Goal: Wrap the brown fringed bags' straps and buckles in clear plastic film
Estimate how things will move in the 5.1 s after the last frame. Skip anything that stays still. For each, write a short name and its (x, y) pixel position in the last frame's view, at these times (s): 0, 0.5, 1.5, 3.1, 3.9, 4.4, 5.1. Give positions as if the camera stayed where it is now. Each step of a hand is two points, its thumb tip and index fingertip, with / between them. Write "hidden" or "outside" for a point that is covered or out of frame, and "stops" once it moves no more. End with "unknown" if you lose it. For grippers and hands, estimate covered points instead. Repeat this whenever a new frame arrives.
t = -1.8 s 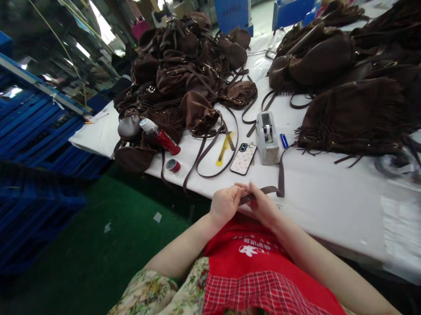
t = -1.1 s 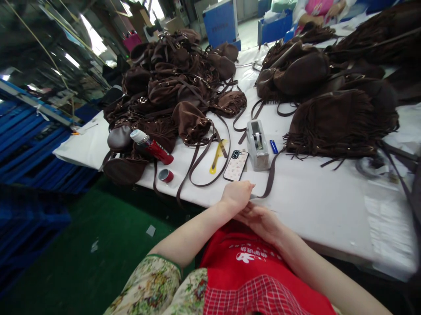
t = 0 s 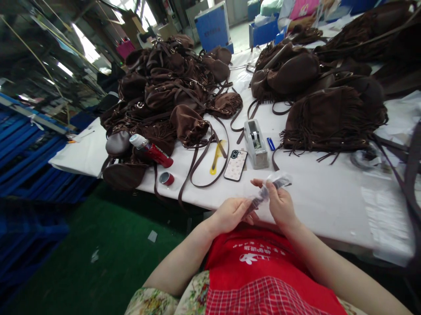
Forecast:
brown fringed bag with long strap: (326, 118) (326, 118) (326, 118) (313, 141) (319, 145) (319, 142) (334, 146)
clear plastic film strap sleeve: (270, 186) (270, 188) (269, 185) (243, 223) (252, 213) (259, 209) (280, 203)
right hand: (266, 183)/(253, 184) (274, 177)/(257, 186) (274, 172)/(257, 181) (255, 202)/(246, 212) (250, 220)/(246, 223) (250, 220)/(247, 223) (272, 142)/(272, 143)

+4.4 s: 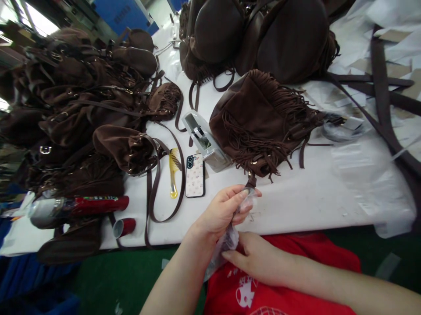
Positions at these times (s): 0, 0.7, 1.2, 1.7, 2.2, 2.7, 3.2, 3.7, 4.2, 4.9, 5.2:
brown fringed bag with long strap: (263, 121) (285, 110) (279, 121) (294, 118) (295, 119) (294, 118) (297, 118) (294, 123) (276, 129) (265, 126) (257, 101)
clear plastic film strap sleeve: (227, 241) (252, 214) (267, 198) hidden hidden hidden hidden (244, 200) (244, 208) (246, 188) (227, 217)
blue lighter: (224, 133) (224, 133) (243, 116) (304, 197) (290, 196) (288, 196) (287, 201) (263, 216) (198, 123) stops
left hand: (250, 192)/(259, 194) (275, 200)/(281, 201) (269, 202)/(274, 207) (269, 204)/(273, 198) (269, 203)/(272, 197) (270, 204)/(273, 197) (264, 201)/(267, 194) (247, 204)/(243, 194) (238, 216)/(240, 218) (231, 194)/(234, 195) (196, 251)/(192, 254)
right hand: (224, 253)/(223, 255) (221, 132)/(223, 132) (225, 125)/(221, 115) (296, 202)/(290, 207) (292, 189)/(303, 217) (291, 189)/(302, 218) (290, 201)/(284, 216) (269, 234)/(262, 224) (234, 148)/(225, 135) (257, 178)/(257, 172) (254, 150)/(255, 144)

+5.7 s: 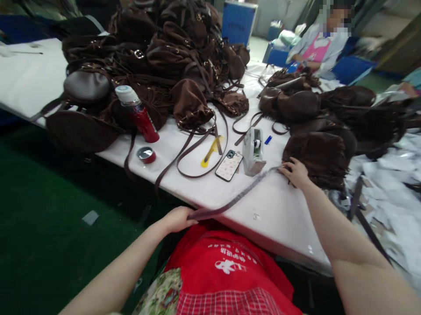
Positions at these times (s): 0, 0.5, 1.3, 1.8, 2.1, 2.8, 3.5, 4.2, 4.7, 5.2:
clear plastic film strap sleeve: (230, 203) (218, 198) (212, 212) (213, 222) (182, 197) (182, 190) (185, 186) (188, 182) (192, 179) (196, 178)
left hand: (198, 219)/(197, 218) (179, 214)/(183, 208) (193, 176)/(193, 178) (209, 183)/(205, 165) (263, 225)/(262, 224) (268, 226)/(269, 227) (270, 211)/(271, 212) (274, 219)/(279, 212) (279, 219)/(272, 217) (279, 222)/(276, 216)
right hand: (282, 168)/(283, 166) (281, 185)/(279, 190) (316, 278)/(304, 263) (296, 239)/(291, 246) (286, 224)/(281, 226) (287, 212)/(292, 221) (279, 204)/(283, 219) (281, 219)/(275, 220) (286, 218)/(280, 216) (280, 216)/(280, 213)

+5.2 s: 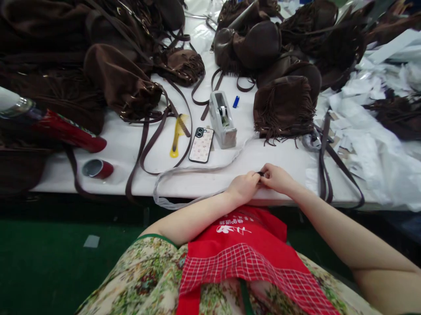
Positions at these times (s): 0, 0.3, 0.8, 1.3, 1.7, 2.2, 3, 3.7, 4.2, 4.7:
clear plastic film strap sleeve: (168, 175) (169, 172) (169, 174) (169, 175) (167, 173) (178, 172) (180, 168) (183, 171) (190, 169) (193, 168)
left hand: (261, 185)/(258, 181) (257, 182)/(254, 181) (255, 183)/(253, 172) (258, 180)/(255, 179) (251, 184)/(250, 173) (253, 179)/(252, 178) (243, 182)/(247, 177) (239, 185)/(243, 180) (244, 184)/(246, 182) (243, 186)/(244, 184)
right hand: (261, 178)/(260, 176) (260, 175)/(259, 170) (259, 174)/(256, 177) (258, 175)/(261, 174) (259, 174)/(255, 173) (256, 173)/(253, 171) (253, 175)/(249, 172) (247, 175)/(242, 176) (249, 175)/(247, 174) (247, 177)/(242, 172)

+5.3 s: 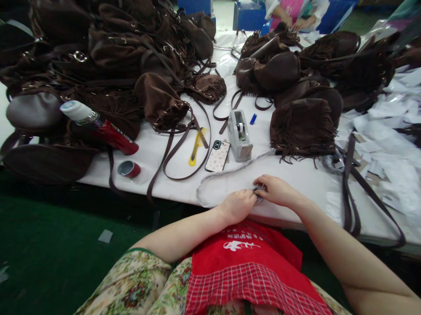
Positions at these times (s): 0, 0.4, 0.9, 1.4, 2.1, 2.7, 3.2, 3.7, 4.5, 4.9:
clear plastic film strap sleeve: (214, 176) (217, 175) (222, 174) (227, 171) (253, 188) (264, 190) (267, 193) (271, 202) (276, 199) (272, 187)
left hand: (252, 203)/(254, 201) (251, 201)/(255, 196) (255, 197)/(256, 196) (245, 200)/(255, 193) (253, 200)/(260, 195) (263, 206)/(262, 202) (264, 206)/(262, 204) (260, 207)/(267, 203) (265, 199)/(272, 197) (273, 201)/(271, 197)
right hand: (258, 192)/(255, 188) (261, 190)/(256, 188) (259, 185)/(256, 183) (260, 190)/(254, 189) (266, 192)/(259, 190) (267, 194)/(261, 189) (267, 195)/(265, 187) (272, 199)/(261, 199) (276, 194)/(266, 193) (277, 194)/(269, 180)

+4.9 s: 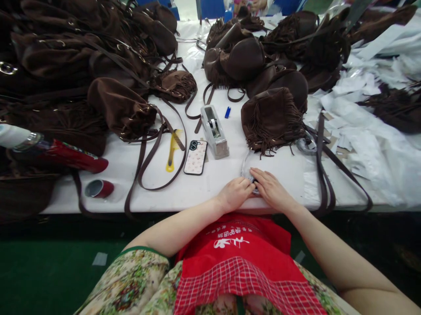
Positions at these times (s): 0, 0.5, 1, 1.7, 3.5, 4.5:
brown fringed bag with long strap: (272, 119) (269, 126) (264, 132) (260, 134) (260, 129) (258, 128)
clear plastic film strap sleeve: (252, 179) (255, 177) (260, 192) (260, 187) (251, 152) (255, 155)
small cardboard strip: hidden hidden hidden hidden (342, 134) (259, 161)
left hand: (254, 193)/(252, 189) (259, 193)/(256, 190) (252, 189)/(255, 184) (251, 193)/(262, 190) (247, 152)/(249, 157) (249, 159)/(251, 165)
right hand: (257, 185)/(248, 173) (261, 181)/(257, 176) (259, 185)/(254, 188) (259, 198)/(257, 175) (339, 130)/(343, 136) (258, 165)/(261, 163)

